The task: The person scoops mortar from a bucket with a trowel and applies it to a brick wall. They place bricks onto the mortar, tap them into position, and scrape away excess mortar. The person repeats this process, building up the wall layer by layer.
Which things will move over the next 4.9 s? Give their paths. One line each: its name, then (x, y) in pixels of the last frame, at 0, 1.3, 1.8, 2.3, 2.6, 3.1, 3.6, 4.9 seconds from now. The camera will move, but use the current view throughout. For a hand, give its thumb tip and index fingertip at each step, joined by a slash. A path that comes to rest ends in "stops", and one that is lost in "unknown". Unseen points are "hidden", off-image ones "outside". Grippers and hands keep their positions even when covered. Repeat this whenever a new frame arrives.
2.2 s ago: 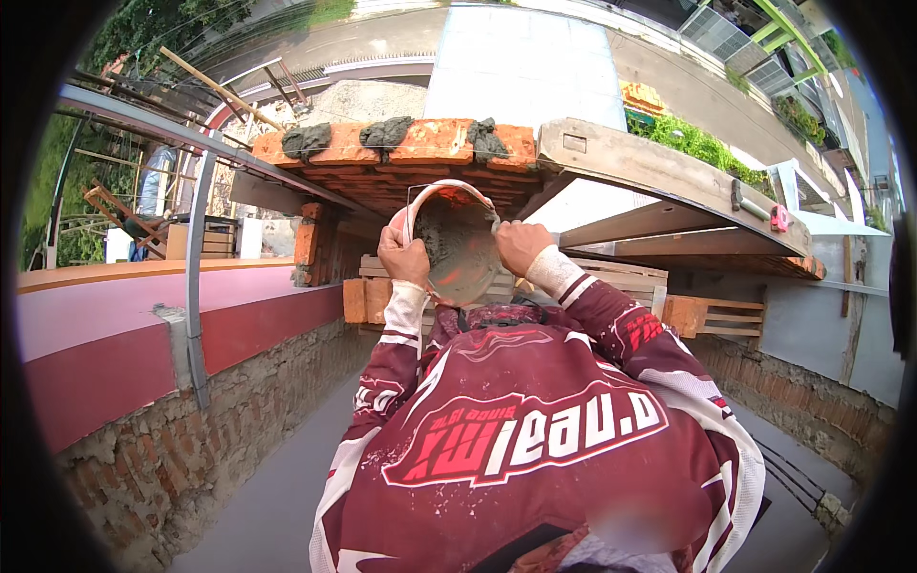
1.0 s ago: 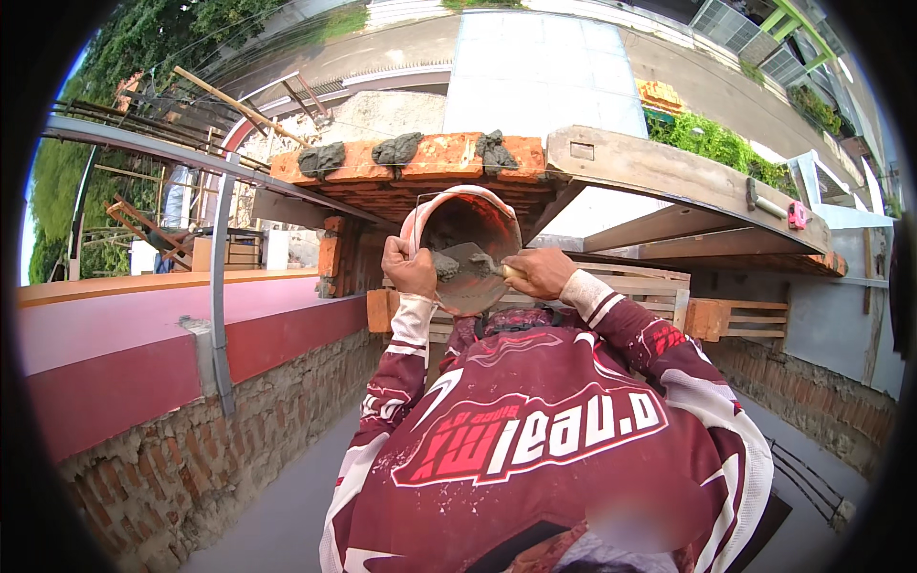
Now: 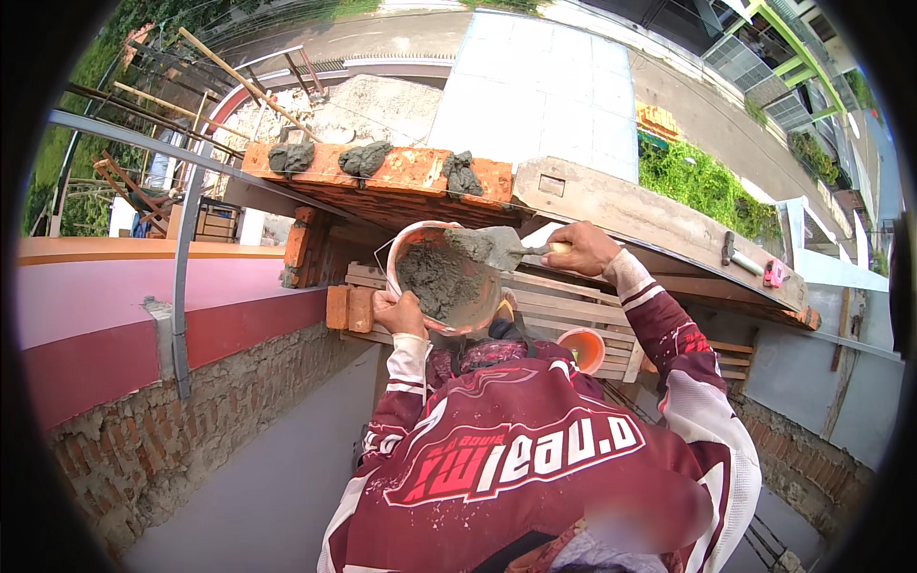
orange mortar bucket: (444, 278) (487, 269) (485, 275) (457, 289) (442, 285) (453, 280) (456, 284) (464, 278)
steel trowel with wooden handle: (497, 248) (542, 151) (508, 243) (471, 320) (458, 291) (465, 285) (468, 311) (495, 296)
left hand: (409, 295)/(395, 300) (479, 296)/(469, 303) (465, 295)/(456, 303) (427, 299)/(420, 307) (400, 298)/(395, 308) (406, 294)/(400, 301) (411, 295)/(406, 304) (428, 288)/(421, 297)
right hand: (547, 262)/(554, 252) (580, 154)/(577, 147) (556, 252)/(545, 241) (497, 319)/(487, 308) (506, 302)/(489, 284) (513, 300)/(503, 288) (508, 316)/(506, 315) (524, 301)/(530, 297)

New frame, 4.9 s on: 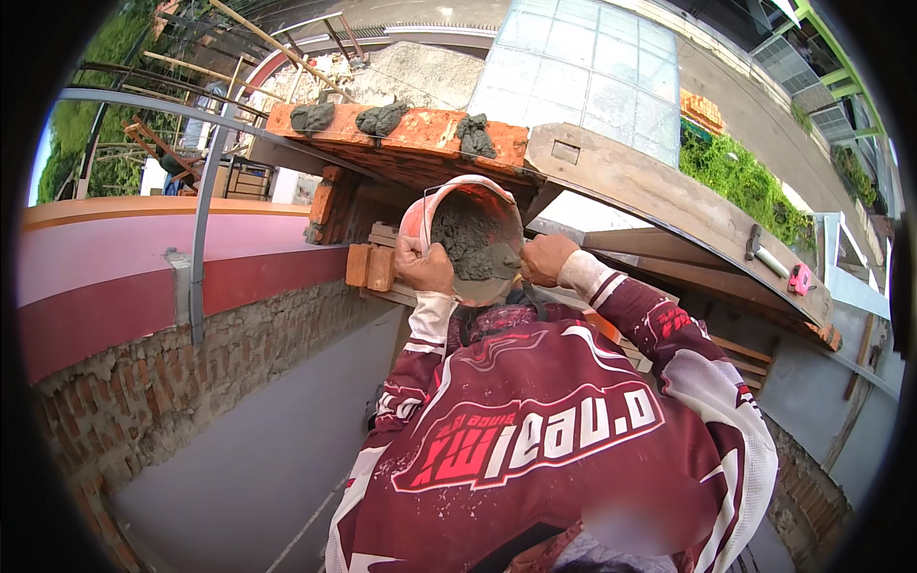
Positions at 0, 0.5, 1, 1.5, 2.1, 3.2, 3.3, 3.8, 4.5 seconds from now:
orange mortar bucket: (467, 239) (476, 246) (471, 273) (473, 270) (458, 257) (407, 261) (397, 255) (363, 242) (303, 247)
steel trowel with wooden handle: (500, 261) (526, 211) (568, 93) (552, 122) (572, 113) (424, 284) (407, 265) (386, 267) (353, 92)
left hand: (430, 247)/(422, 254) (440, 263)/(427, 268) (447, 295)/(435, 301) (451, 296)/(439, 301) (429, 277)/(420, 285) (365, 283)/(360, 288) (354, 281)/(350, 288) (325, 258)/(317, 264) (290, 273)/(282, 282)
right hand: (529, 269)/(537, 266) (576, 222)/(570, 216) (609, 101)/(613, 102) (587, 132)/(596, 133) (632, 127)/(630, 124) (450, 288)/(448, 280) (450, 273)/(445, 263) (414, 272)/(416, 266) (361, 111)/(381, 107)

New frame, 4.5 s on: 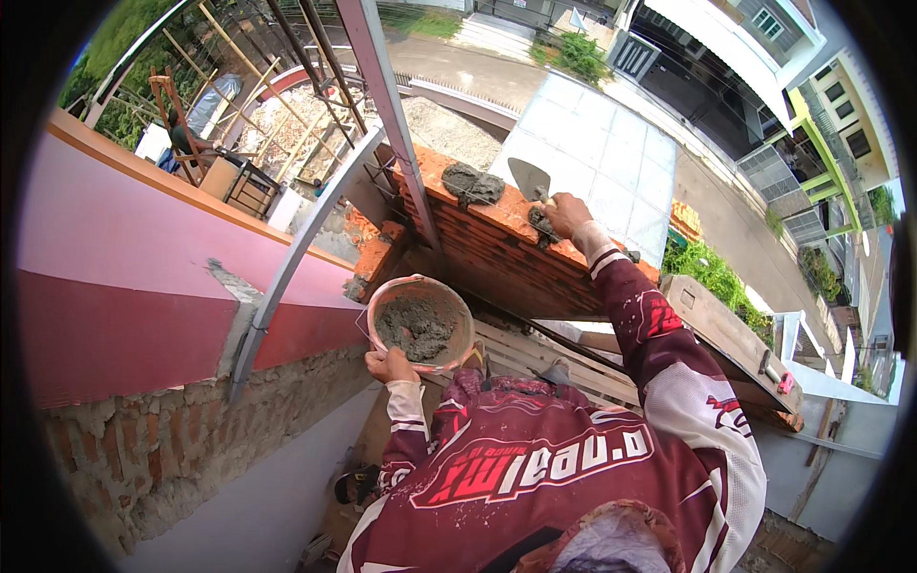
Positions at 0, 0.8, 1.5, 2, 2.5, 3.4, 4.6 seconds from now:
orange mortar bucket: (420, 324) (402, 353) (410, 375) (411, 397) (411, 397) (422, 309) (457, 298)
steel trowel with wooden handle: (532, 180) (492, 188) (475, 189) (429, 151) (453, 171) (435, 309) (451, 328)
left hand: (394, 349)/(383, 357) (382, 385)/(373, 395) (391, 408)/(384, 419) (399, 437)/(391, 445) (401, 435)/(393, 444) (376, 322)/(366, 333) (409, 309)/(401, 316)
right hand: (540, 207)/(553, 209) (509, 200)/(516, 210) (491, 191)/(498, 203) (453, 172)/(455, 165) (482, 175)/(492, 176) (471, 321)/(471, 314) (493, 340)/(489, 338)

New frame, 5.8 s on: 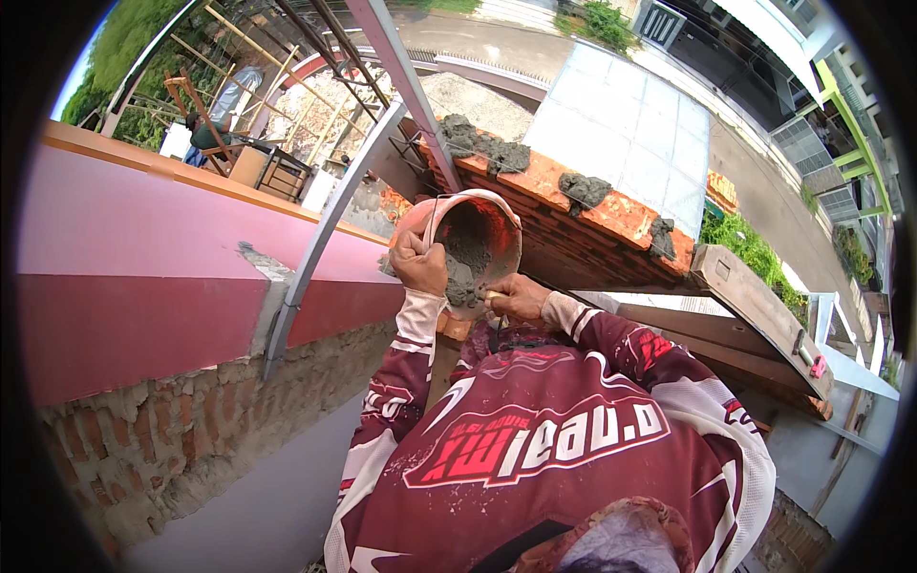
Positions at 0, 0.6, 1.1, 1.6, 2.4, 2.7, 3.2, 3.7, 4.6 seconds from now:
orange mortar bucket: (461, 251) (467, 240) (492, 268) (559, 312) (658, 354) (664, 357) (665, 361) (658, 359) (654, 348)
steel trowel with wooden handle: (466, 289) (466, 273) (517, 283) (629, 393) (643, 416) (651, 407) (643, 414) (654, 398) (638, 354)
left hand: (425, 249)/(416, 258) (428, 243)/(420, 249) (450, 269)/(445, 264) (539, 301)/(533, 293) (653, 343)/(655, 340) (660, 346)/(662, 342) (661, 349)/(663, 346) (655, 349)/(655, 345) (646, 325)/(648, 321)
right hand: (494, 300)/(495, 305) (494, 291)/(499, 291) (537, 321)/(540, 310) (605, 415)/(612, 415) (633, 422)/(630, 422) (639, 421)/(640, 420) (635, 421)/(632, 423) (642, 415)/(643, 415) (633, 387)/(634, 382)

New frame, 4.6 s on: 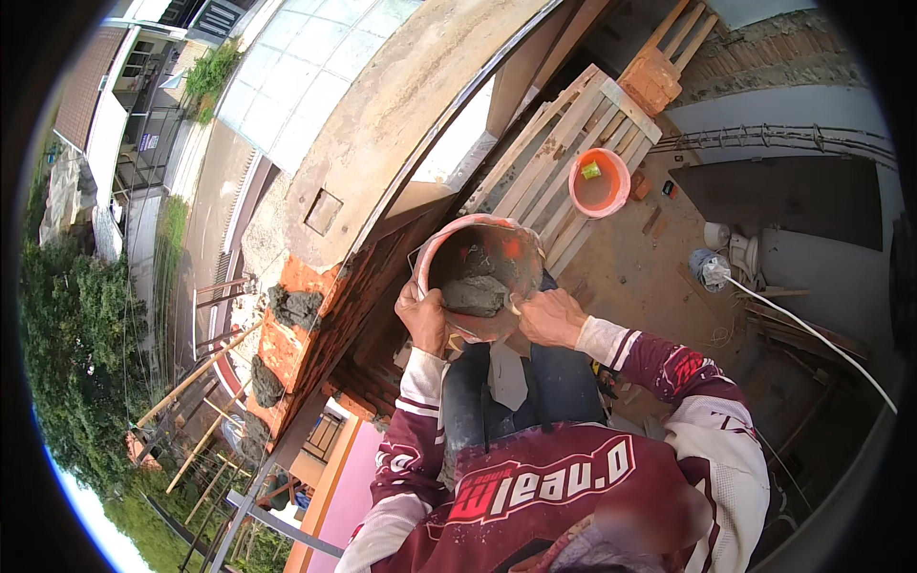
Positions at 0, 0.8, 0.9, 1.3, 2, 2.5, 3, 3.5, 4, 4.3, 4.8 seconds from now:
orange mortar bucket: (479, 276) (345, 449) (338, 462) (332, 495) (343, 490) (340, 499) (345, 501) (336, 503) (341, 511) (336, 504) (329, 500)
steel trowel with wooden handle: (484, 295) (344, 464) (349, 476) (363, 481) (356, 493) (359, 473) (322, 479) (344, 499) (365, 498) (327, 507) (350, 477)
left hand: (437, 291)/(429, 293) (346, 466)/(337, 466) (342, 477)/(330, 475) (335, 508)/(341, 521) (358, 514)/(357, 518) (350, 515)/(345, 517) (354, 515)/(357, 522) (344, 517)/(353, 530) (348, 528)/(357, 541) (344, 520)/(353, 531) (336, 513)/(349, 524)
right hand: (528, 322)/(525, 306) (366, 458)/(363, 450) (363, 468)/(358, 459) (376, 476)/(372, 462) (368, 483)/(362, 474) (363, 466)/(365, 455) (336, 471)/(322, 468) (345, 487)/(338, 478) (366, 490)/(374, 477) (346, 496)/(334, 491) (354, 471)/(358, 456)

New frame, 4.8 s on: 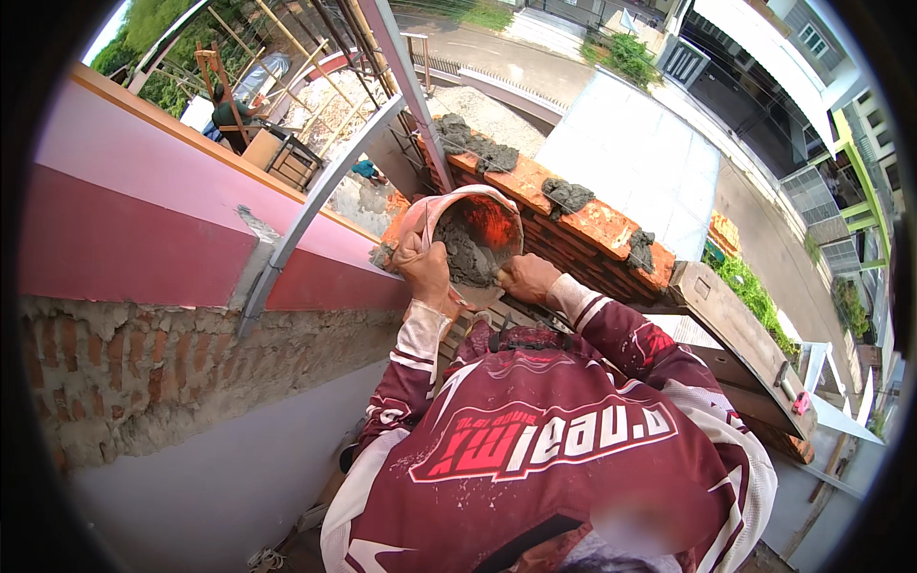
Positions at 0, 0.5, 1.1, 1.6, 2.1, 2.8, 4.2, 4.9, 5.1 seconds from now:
orange mortar bucket: (463, 242) (461, 261) (449, 259) (457, 248) (463, 255) (469, 256) (387, 390) (414, 432) (410, 421)
steel trowel with wooden handle: (481, 268) (492, 229) (449, 256) (478, 261) (494, 238) (487, 242) (475, 108) (467, 133) (465, 125)
left hand: (430, 243)/(416, 258) (433, 258)/(422, 270) (408, 260)/(397, 270) (421, 249)/(413, 258) (424, 251)/(415, 261) (427, 255)/(423, 254) (370, 413)/(371, 417) (402, 454)/(416, 460) (405, 440)/(408, 448)
right hand: (506, 279)/(514, 283) (519, 255)/(516, 242) (496, 288)/(494, 271) (504, 272)/(515, 275) (526, 270)/(521, 255) (531, 266)/(524, 253) (496, 140)/(500, 137) (474, 121)/(494, 134) (476, 113)/(495, 119)

